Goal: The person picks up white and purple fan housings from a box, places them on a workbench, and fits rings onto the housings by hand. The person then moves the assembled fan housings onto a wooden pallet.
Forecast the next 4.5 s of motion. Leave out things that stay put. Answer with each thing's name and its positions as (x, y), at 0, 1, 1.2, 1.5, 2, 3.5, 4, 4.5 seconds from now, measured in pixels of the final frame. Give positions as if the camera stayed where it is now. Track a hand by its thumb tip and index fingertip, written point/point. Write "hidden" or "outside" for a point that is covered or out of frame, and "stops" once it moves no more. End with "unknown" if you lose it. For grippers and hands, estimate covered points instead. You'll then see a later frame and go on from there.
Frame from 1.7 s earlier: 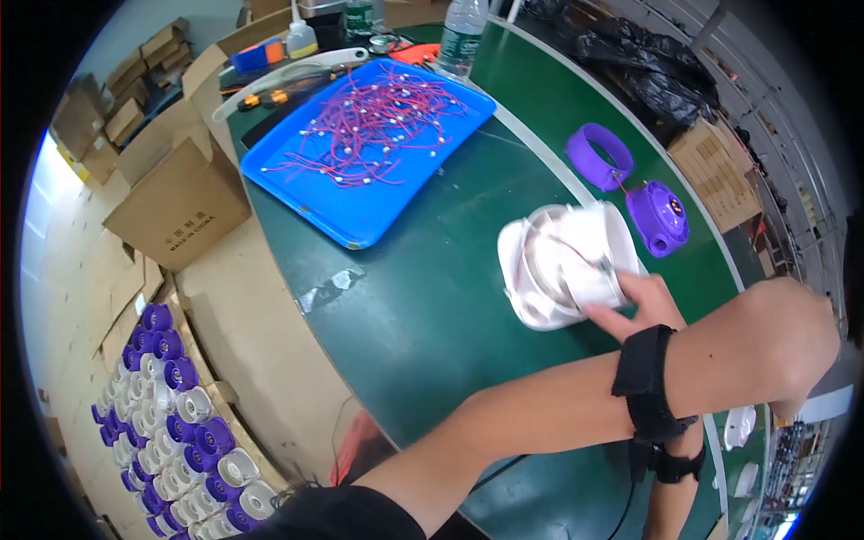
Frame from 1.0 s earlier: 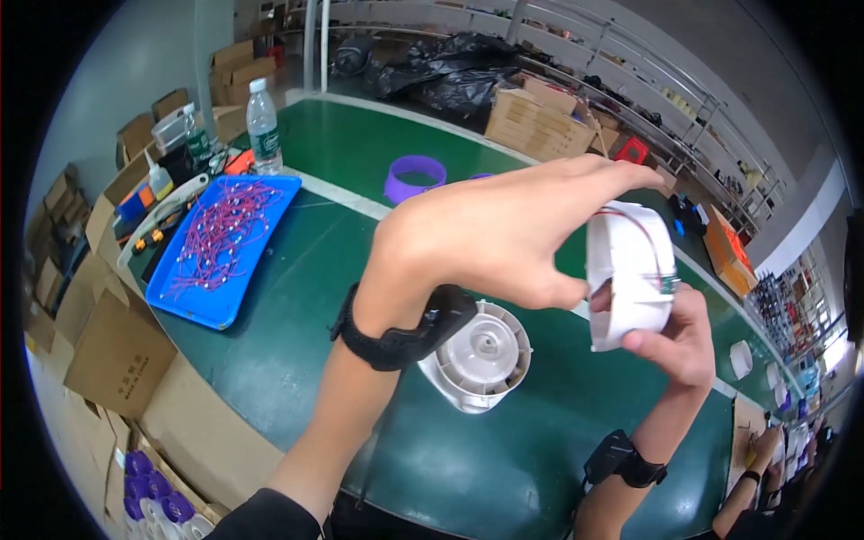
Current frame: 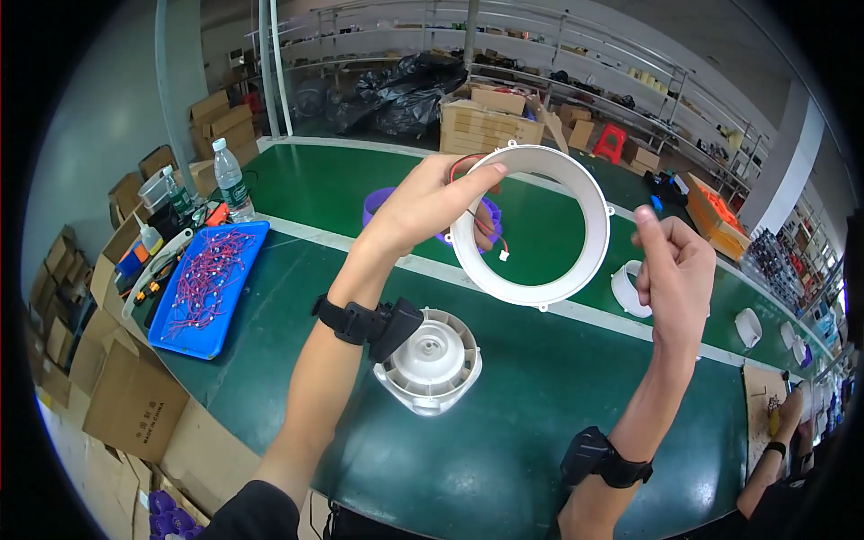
white plastic ring with red wire: (529, 224) (540, 217) (537, 214) (537, 197) (544, 221) (511, 177) (527, 198) (519, 203)
left hand: (505, 168)/(500, 188) (521, 251)/(538, 138) (540, 250)/(534, 143) (532, 197)/(510, 132) (514, 251)/(532, 173) (514, 154)/(495, 110) (533, 198)/(504, 140) (541, 200)/(509, 147)
right hand: (642, 215)/(633, 235) (577, 269)/(591, 201) (571, 263)/(583, 198) (563, 254)/(580, 187) (566, 269)/(576, 196) (567, 244)/(582, 177) (562, 249)/(571, 179) (539, 247)/(559, 185)

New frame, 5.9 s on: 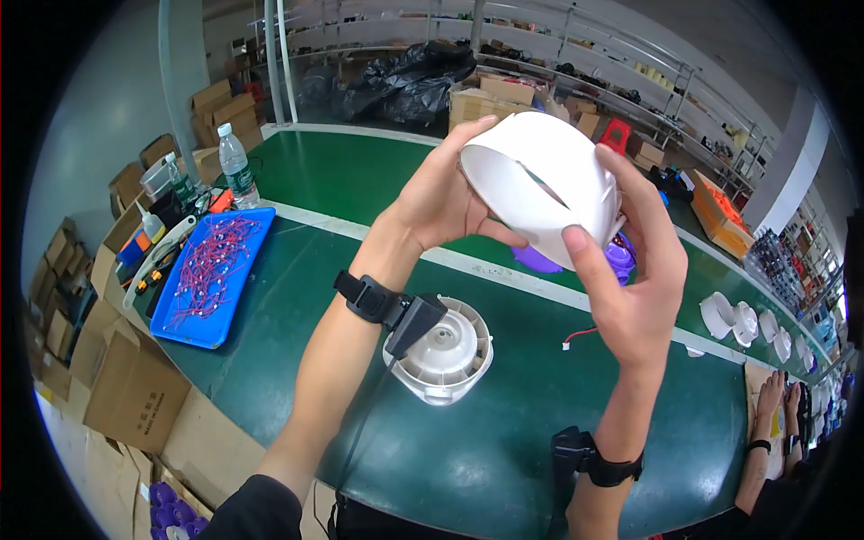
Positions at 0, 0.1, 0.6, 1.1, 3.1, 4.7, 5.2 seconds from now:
white plastic ring with red wire: (541, 188) (532, 191) (512, 228) hidden hidden hidden hidden
white fan housing: (441, 348) (441, 348) (441, 348) (441, 348) (414, 232) hidden hidden
left hand: (481, 111)/(539, 141) (486, 116)/(530, 144) (430, 125)/(418, 111) (336, 108)/(343, 110) (227, 392)/(242, 353) outside outside
right hand: (567, 230)/(607, 157) (568, 229)/(606, 166) (520, 235)/(548, 213) (407, 223)/(400, 194) (461, 259)/(450, 238) unknown

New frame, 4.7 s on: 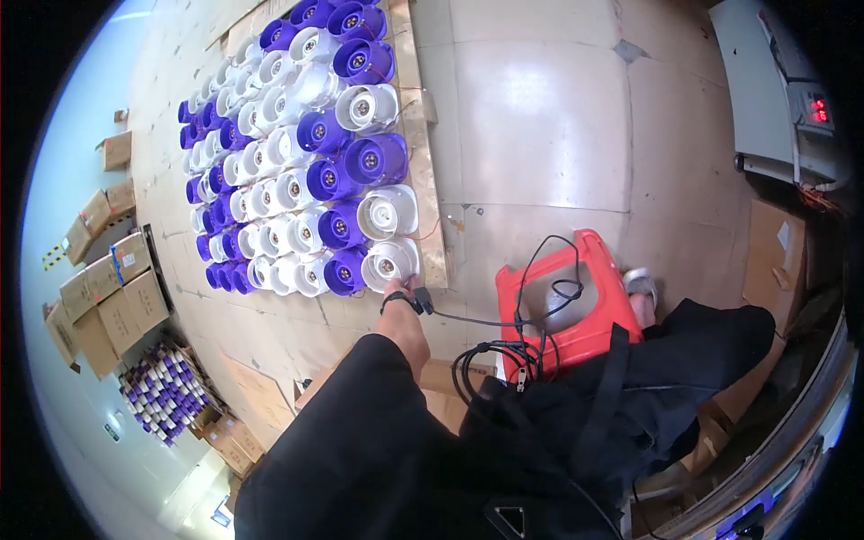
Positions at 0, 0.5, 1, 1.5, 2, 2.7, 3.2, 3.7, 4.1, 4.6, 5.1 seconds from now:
white plastic ring with red wire: (389, 266) (446, 268) (523, 229) hidden hidden hidden hidden hidden hidden hidden hidden
white fan housing: (394, 263) (453, 263) (535, 205) hidden hidden hidden hidden hidden hidden hidden hidden
left hand: (410, 282)/(407, 279) (436, 279)/(433, 276) (483, 228)/(482, 198) unknown

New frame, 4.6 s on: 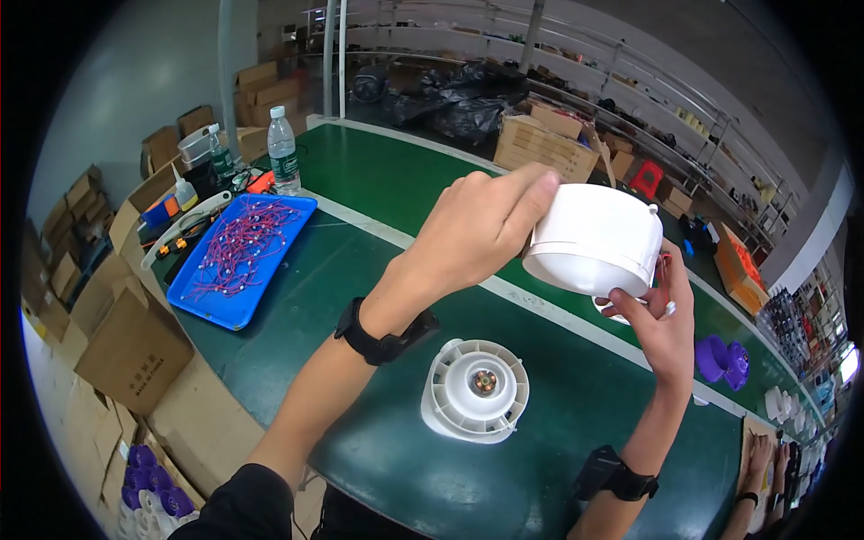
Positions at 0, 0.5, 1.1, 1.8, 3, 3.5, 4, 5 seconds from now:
white plastic ring with red wire: (594, 240) (644, 209) (631, 217) (638, 225) (601, 230) (562, 216) (422, 206) (419, 202)
white fan housing: (477, 390) (477, 390) (477, 390) (477, 390) (477, 390) (477, 390) (480, 390) (488, 231)
left hand: (550, 182)/(551, 189) (541, 173)/(504, 199) (538, 178)/(492, 220) (548, 179)/(534, 201) (578, 291)/(592, 164) (534, 216)/(508, 182) (427, 214)/(401, 197) (412, 211)/(401, 195)
right hand: (615, 291)/(637, 239) (680, 252)/(632, 240) (681, 243)/(624, 253) (676, 247)/(624, 247) (663, 237)/(617, 250) (573, 304)/(556, 295) (505, 357)/(497, 352) (519, 251)/(533, 241)

